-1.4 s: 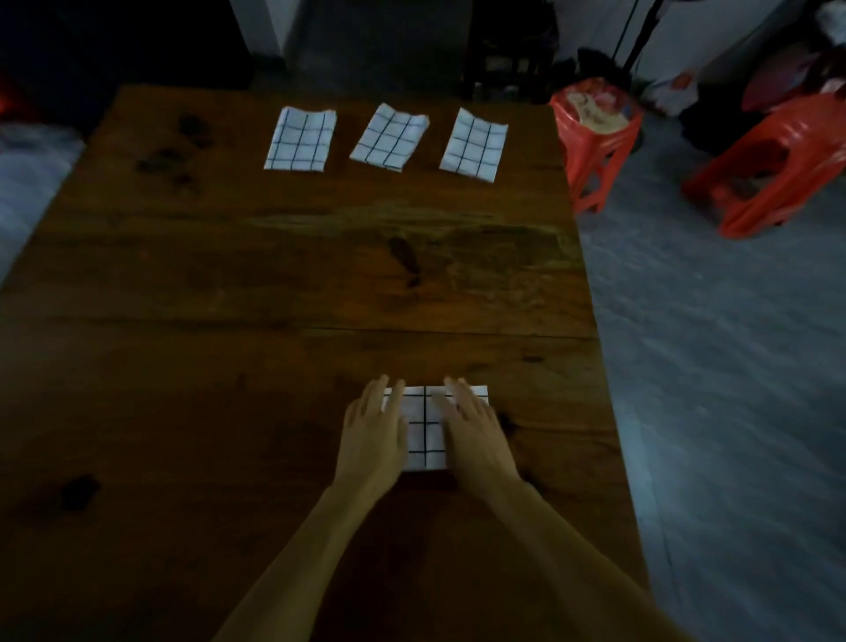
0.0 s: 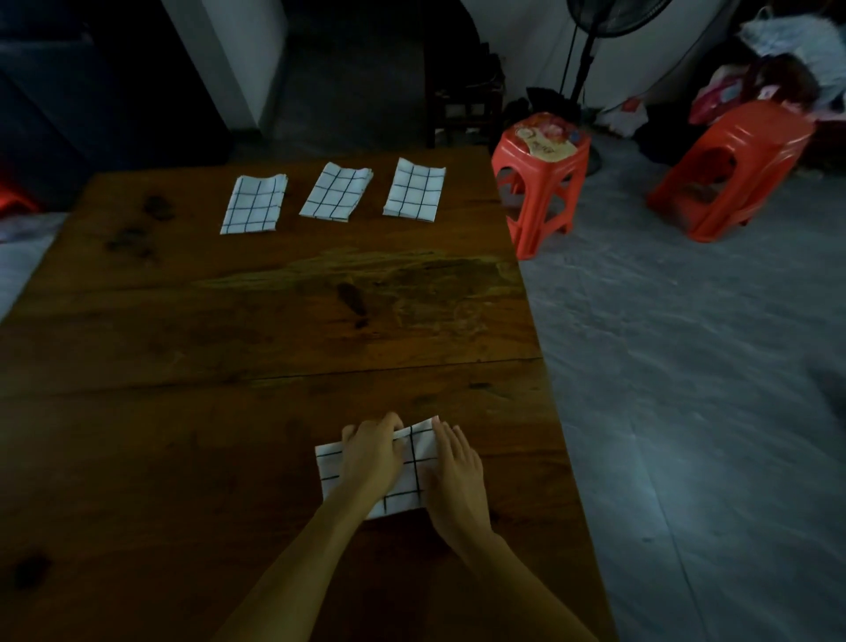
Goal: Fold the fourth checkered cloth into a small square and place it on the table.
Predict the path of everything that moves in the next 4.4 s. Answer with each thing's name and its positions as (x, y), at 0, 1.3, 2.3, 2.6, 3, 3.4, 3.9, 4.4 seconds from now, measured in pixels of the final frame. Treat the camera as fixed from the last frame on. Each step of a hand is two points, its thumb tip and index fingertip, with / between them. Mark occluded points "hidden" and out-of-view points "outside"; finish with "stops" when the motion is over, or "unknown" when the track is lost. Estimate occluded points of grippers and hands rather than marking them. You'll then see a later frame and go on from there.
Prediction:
white checkered cloth: (381, 469) (723, 445) (700, 132) (599, 61) (504, 20) outside outside (233, 44)
left hand: (405, 432)/(405, 423) (685, 385)/(693, 371) (663, 103)/(667, 103) (564, 39)/(567, 53) (476, 9)/(476, 12) outside outside/(311, 1) (215, 35)/(221, 55)
right hand: (425, 457)/(438, 414) (775, 371)/(786, 384) (715, 78)/(715, 92) (607, 8)/(601, 20) outside outside outside (201, 37)/(213, 40)

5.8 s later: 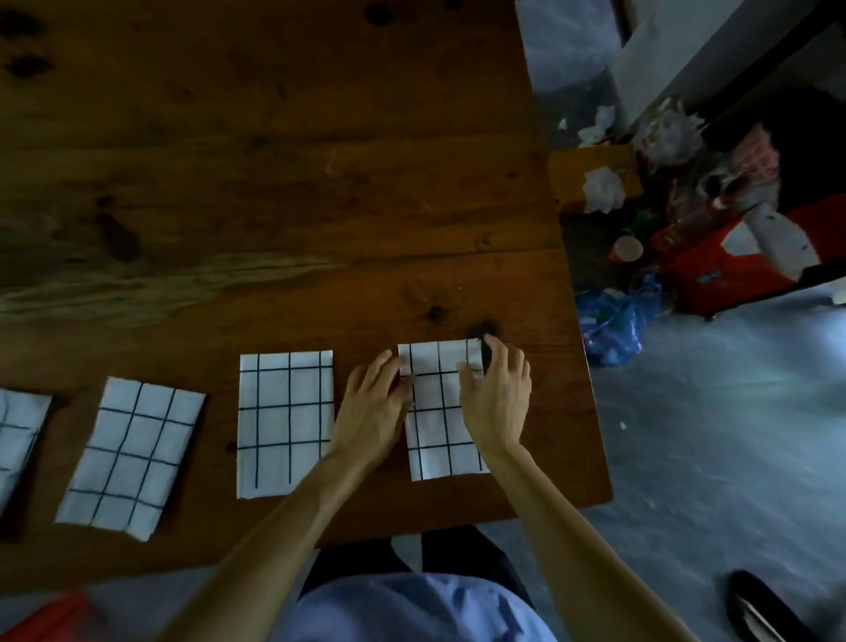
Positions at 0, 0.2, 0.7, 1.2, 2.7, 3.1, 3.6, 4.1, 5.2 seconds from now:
white checkered cloth: (132, 457) (132, 457) (132, 457) (132, 457) (132, 457) (140, 451) (152, 447) (145, 439) (124, 451)
white checkered cloth: (13, 443) (13, 443) (13, 443) (13, 443) (13, 443) (13, 443) (13, 443) (13, 443) outside
left hand: (402, 406)/(406, 378) (401, 420)/(408, 376) (411, 431)/(414, 371) (436, 482)/(427, 420) (253, 503)/(246, 445) (128, 524)/(103, 466) (99, 527)/(111, 468) (144, 508)/(134, 467) outside
right hand: (463, 364)/(481, 347) (433, 398)/(439, 364) (436, 403)/(441, 366) (449, 467)/(457, 414) (270, 491)/(276, 429) (131, 527)/(142, 461) (167, 513)/(168, 453) (172, 499)/(162, 437) outside

